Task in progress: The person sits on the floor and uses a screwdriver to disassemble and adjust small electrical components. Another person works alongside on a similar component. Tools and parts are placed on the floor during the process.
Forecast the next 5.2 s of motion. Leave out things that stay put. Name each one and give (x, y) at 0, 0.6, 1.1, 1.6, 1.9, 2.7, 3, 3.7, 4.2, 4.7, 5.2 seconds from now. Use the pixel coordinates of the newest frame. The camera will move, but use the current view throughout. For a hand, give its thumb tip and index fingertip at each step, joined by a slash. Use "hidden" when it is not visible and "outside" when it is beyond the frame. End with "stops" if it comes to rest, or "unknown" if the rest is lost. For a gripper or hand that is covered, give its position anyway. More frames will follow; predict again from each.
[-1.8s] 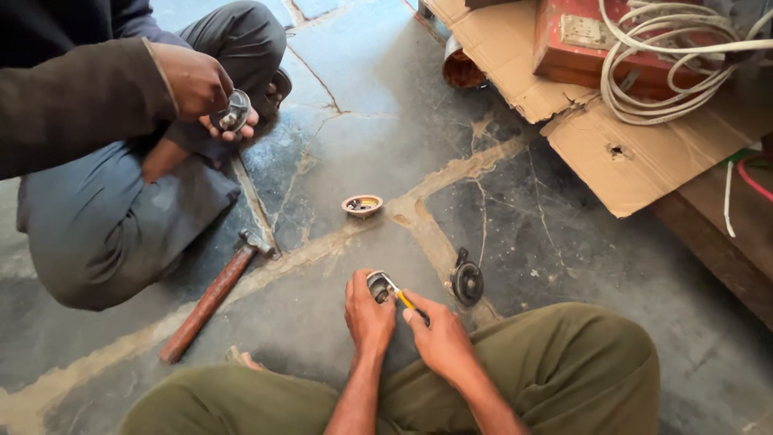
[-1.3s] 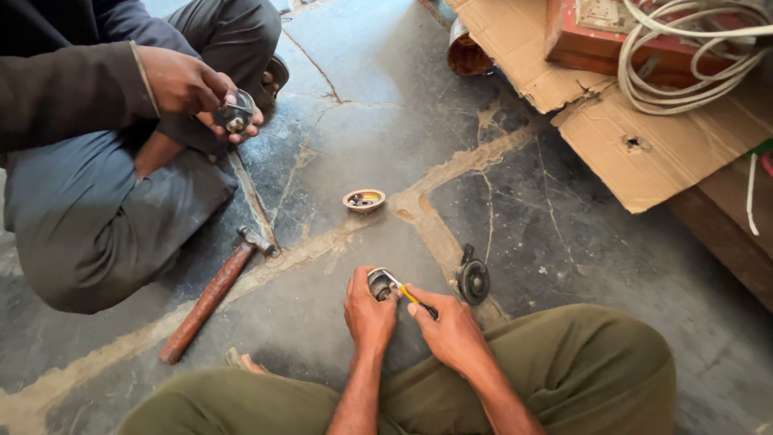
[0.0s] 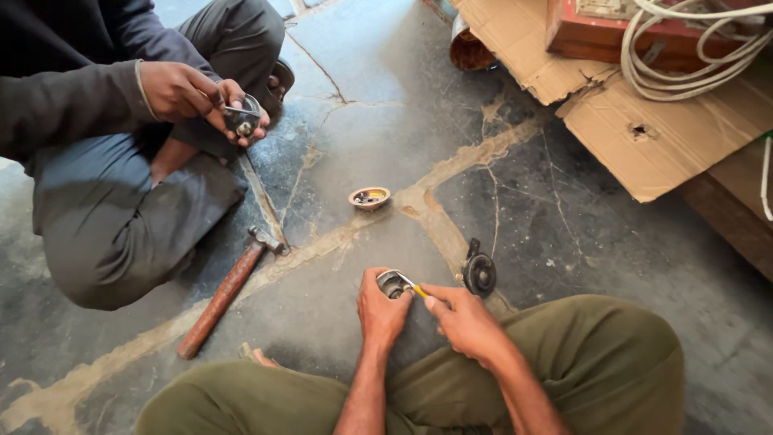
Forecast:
yellow-handled screwdriver: (418, 290) (424, 289) (425, 289) (423, 265) (432, 286) (429, 287) (431, 286) (416, 291) (422, 286) (414, 286) (410, 292)
round metal horn housing: (393, 285) (398, 285) (397, 284) (414, 289) (403, 282) (406, 284) (408, 283) (395, 280) (396, 282) (391, 277) (380, 280)
left hand: (408, 289)/(387, 273) (412, 290)/(391, 272) (412, 290)/(390, 272) (419, 289)/(397, 280) (419, 290)/(393, 273) (419, 289)/(397, 271) (420, 289)/(399, 270) (407, 285)/(386, 269) (412, 286)/(388, 271) (404, 280)/(381, 265) (395, 278)/(369, 269)
right hand: (426, 300)/(420, 288) (433, 301)/(426, 285) (432, 299)/(424, 283) (422, 290)/(428, 270) (439, 299)/(440, 281) (435, 297)/(431, 279) (439, 297)/(434, 282) (418, 304)/(419, 284) (428, 298)/(425, 281) (416, 298)/(426, 278) (415, 303)/(414, 287)

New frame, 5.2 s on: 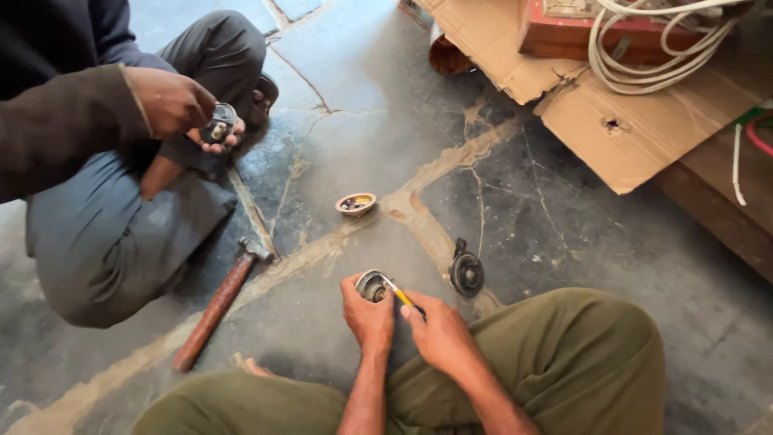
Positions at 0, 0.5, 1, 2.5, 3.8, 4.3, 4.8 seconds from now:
yellow-handled screwdriver: (402, 297) (410, 287) (392, 274) (411, 284) (417, 288) (411, 290) (417, 287)
round metal horn housing: (373, 286) (379, 285) (376, 292) (380, 282) (389, 285) stops
left hand: (388, 284)/(362, 277) (399, 286)/(374, 274) (393, 286)/(366, 281) (400, 288)/(373, 271) (408, 284)/(387, 274) (406, 291)/(379, 276) (409, 288)/(377, 277)
right hand: (407, 308)/(407, 292) (415, 296)/(411, 285) (395, 297)/(397, 278) (416, 296)/(416, 276) (426, 297)/(423, 286) (417, 303)/(417, 288) (418, 300)/(417, 283)

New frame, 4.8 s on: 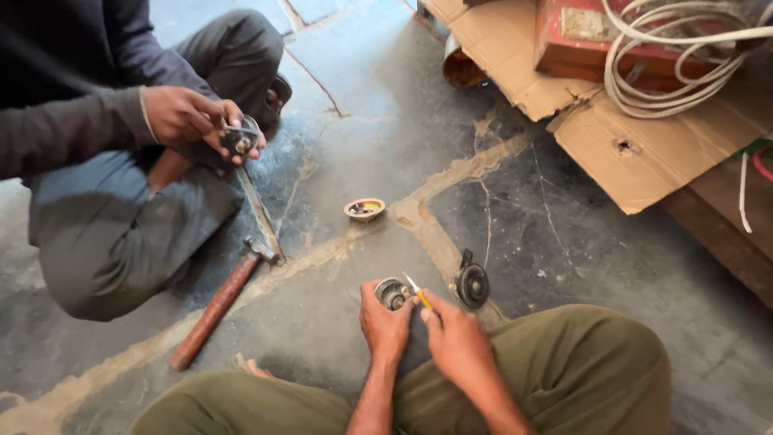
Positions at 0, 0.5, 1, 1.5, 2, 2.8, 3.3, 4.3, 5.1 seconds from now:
yellow-handled screwdriver: (423, 298) (423, 298) (409, 281) (420, 297) (427, 295) (416, 293) (422, 304) (410, 293) (416, 280)
left hand: (413, 298)/(381, 286) (418, 300)/(390, 285) (413, 299)/(379, 297) (410, 292)/(383, 283) (414, 295)/(391, 282) (412, 296)/(384, 292) (412, 292)/(388, 284) (397, 295)/(370, 276) (397, 299)/(369, 273)
right hand: (424, 311)/(423, 294) (432, 308)/(429, 295) (411, 308)/(411, 282) (426, 306)/(425, 291) (437, 305)/(431, 293) (417, 316)/(416, 296) (426, 314)/(426, 298) (416, 311)/(411, 283) (425, 301)/(417, 263)

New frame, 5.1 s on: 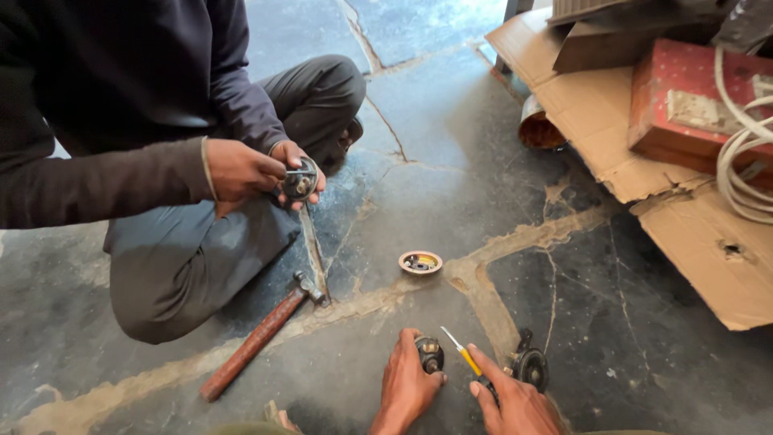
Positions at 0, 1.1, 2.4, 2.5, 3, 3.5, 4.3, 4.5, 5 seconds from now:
yellow-handled screwdriver: (469, 359) (476, 376) (469, 373) (472, 375) (474, 378) (463, 378) (461, 368) stops
left hand: (443, 374)/(416, 338) (445, 374)/(428, 341) (455, 365)/(424, 337) (454, 366)/(425, 338) (452, 380)/(437, 347) (450, 372)/(430, 343) (441, 356)/(412, 328) (442, 359)/(415, 330) (446, 364)/(423, 332)
right hand: (476, 386)/(471, 339) (484, 393)/(480, 366) (473, 388)/(467, 364) (474, 386)/(464, 362) (485, 393)/(469, 374) (465, 394)/(461, 371) (461, 385)/(464, 359) (468, 387)/(469, 362) (467, 385)/(460, 364)

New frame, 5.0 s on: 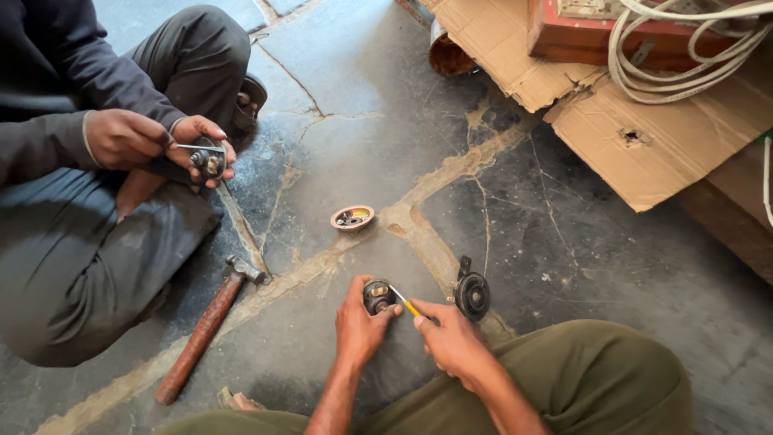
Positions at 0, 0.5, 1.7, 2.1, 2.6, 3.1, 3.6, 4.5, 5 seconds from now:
yellow-handled screwdriver: (412, 309) (397, 309) (396, 309) (390, 311) (396, 307) (393, 307) (414, 294) (401, 303) (414, 289)
left hand: (398, 306)/(371, 282) (387, 300)/(358, 282) (382, 298)/(355, 283) (380, 299)/(351, 285) (384, 300)/(356, 281) (383, 300)/(354, 285) (395, 302)/(367, 284) (391, 301)/(363, 285) (387, 295)/(360, 280)
right hand: (417, 320)/(410, 303) (400, 330)/(400, 309) (399, 320)/(399, 301) (393, 327)/(393, 305) (399, 320)/(398, 299) (396, 319)/(395, 298) (418, 315)/(419, 292) (408, 311)/(404, 297) (417, 301)/(416, 282)

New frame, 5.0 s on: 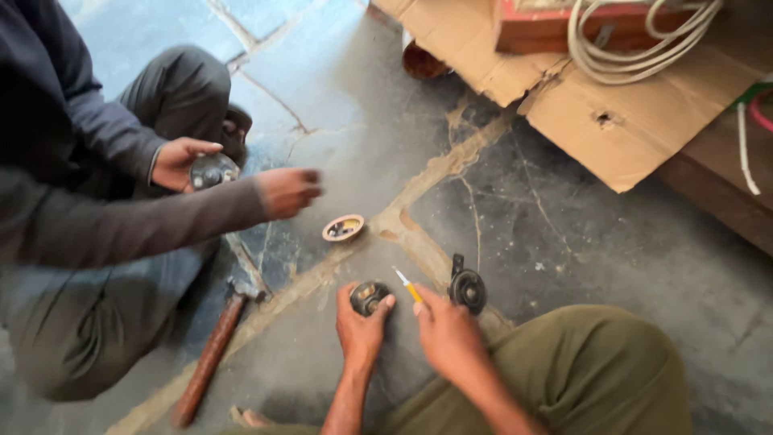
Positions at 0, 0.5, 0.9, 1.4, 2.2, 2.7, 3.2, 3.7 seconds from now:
yellow-handled screwdriver: (413, 292) (406, 304) (396, 294) (404, 303) (394, 294) (414, 260) hidden hidden
round metal horn housing: (370, 298) (376, 301) (374, 304) (373, 301) (383, 307) hidden hidden hidden
left hand: (390, 301)/(362, 288) (396, 303)/(370, 289) (394, 302)/(363, 291) (394, 303)/(368, 289) (400, 308)/(376, 299) (434, 265)/(412, 258) (225, 123)/(282, 154) (225, 135)/(274, 164)
right hand: (417, 303)/(415, 285) (412, 312)/(409, 299) (399, 309)/(400, 288) (409, 314)/(407, 299) (399, 303)/(399, 285) (421, 251)/(421, 246) unknown

